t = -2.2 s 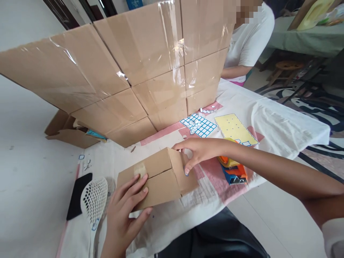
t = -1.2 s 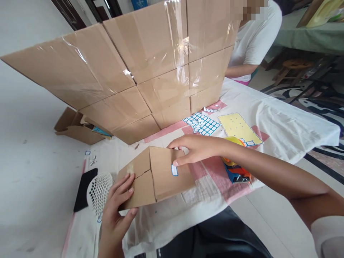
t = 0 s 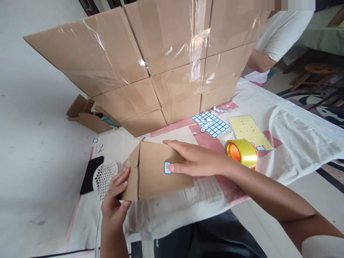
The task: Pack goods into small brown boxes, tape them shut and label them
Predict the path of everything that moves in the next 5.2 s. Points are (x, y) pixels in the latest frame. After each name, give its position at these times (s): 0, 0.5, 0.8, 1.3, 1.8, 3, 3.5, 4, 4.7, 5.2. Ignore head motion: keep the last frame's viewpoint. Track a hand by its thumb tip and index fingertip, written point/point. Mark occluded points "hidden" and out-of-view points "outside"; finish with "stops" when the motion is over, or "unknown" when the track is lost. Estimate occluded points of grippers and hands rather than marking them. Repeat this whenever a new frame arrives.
small taped brown cardboard box: (156, 170) (157, 171) (159, 171) (161, 172) (160, 174) (159, 172) (156, 169) (188, 127) (277, 103) (257, 95)
white label sticker with blue border: (168, 168) (171, 168) (177, 168) (182, 167) (181, 171) (175, 170) (173, 170) (249, 148) (294, 117) (265, 105)
left hand: (130, 197)/(128, 185) (133, 196)/(131, 184) (138, 196)/(137, 183) (143, 195)/(142, 182) (141, 196)/(139, 182) (136, 195)/(135, 183) (135, 195)/(133, 183) (196, 145)/(208, 130) (302, 104)/(314, 99) unknown
right hand: (170, 171)/(162, 142) (171, 173)/(171, 156) (175, 170)/(173, 154) (179, 164)/(176, 154) (177, 168)/(173, 150) (169, 166)/(170, 153) (172, 173)/(171, 155) (275, 151)/(258, 121) (304, 112)/(312, 110) (276, 101)/(286, 99)

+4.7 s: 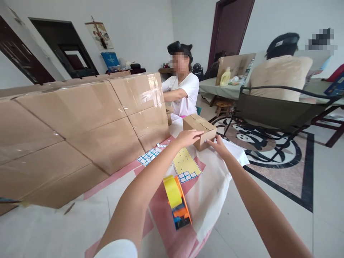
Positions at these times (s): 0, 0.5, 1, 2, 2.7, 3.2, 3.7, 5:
small taped brown cardboard box: (200, 131) (189, 126) (190, 122) stops
white label sticker with blue border: (207, 141) (191, 134) hidden hidden (189, 136) stops
right hand: (206, 140)/(212, 136) (192, 134)/(199, 130) (160, 141)/(165, 144) outside unknown

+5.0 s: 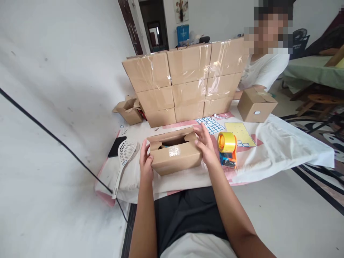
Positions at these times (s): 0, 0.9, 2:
left hand: (152, 155)/(145, 141) (179, 161)/(177, 147) (179, 163)/(179, 149)
right hand: (195, 141)/(200, 123) (197, 143)/(193, 138) (199, 144)/(194, 142)

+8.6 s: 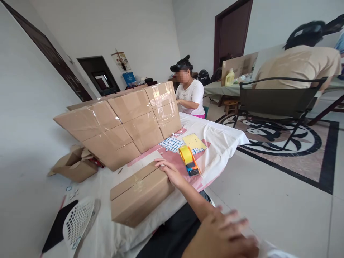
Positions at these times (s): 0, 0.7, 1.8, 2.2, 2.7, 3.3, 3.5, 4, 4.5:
orange and blue tape dispenser with yellow roll: (189, 160) (185, 158) (188, 164) (183, 156) (188, 163) (199, 162) (198, 164) (191, 169) (190, 171)
right hand: (160, 168)/(155, 169) (181, 161)/(184, 153) (195, 158)/(189, 162) (197, 141)/(186, 143) (199, 149)/(192, 150) (206, 153)/(202, 151) (206, 153)/(201, 152) (202, 155)/(195, 154) (199, 156)/(193, 155)

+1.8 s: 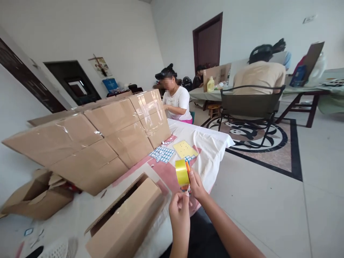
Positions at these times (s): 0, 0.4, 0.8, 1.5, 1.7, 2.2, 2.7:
orange and blue tape dispenser with yellow roll: (183, 176) (177, 168) (183, 175) (194, 172) (194, 175) (187, 182) (186, 185)
left hand: (186, 190)/(188, 199) (187, 205)/(185, 217) (183, 203)/(177, 224) (190, 209)/(185, 204) (188, 211)/(180, 203) (182, 219)/(181, 209) (187, 230)/(176, 207)
right hand: (190, 169)/(184, 173) (190, 151)/(178, 153) (193, 159)/(185, 160) (200, 163)/(196, 160) (201, 163)/(195, 161) (197, 166)/(190, 164) (194, 167)/(187, 166)

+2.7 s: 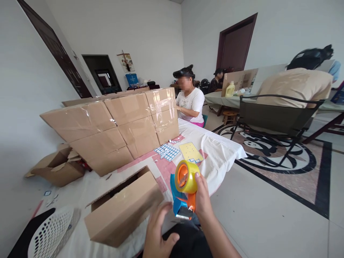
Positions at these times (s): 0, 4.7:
left hand: (177, 235)/(170, 207) (168, 220)/(174, 243)

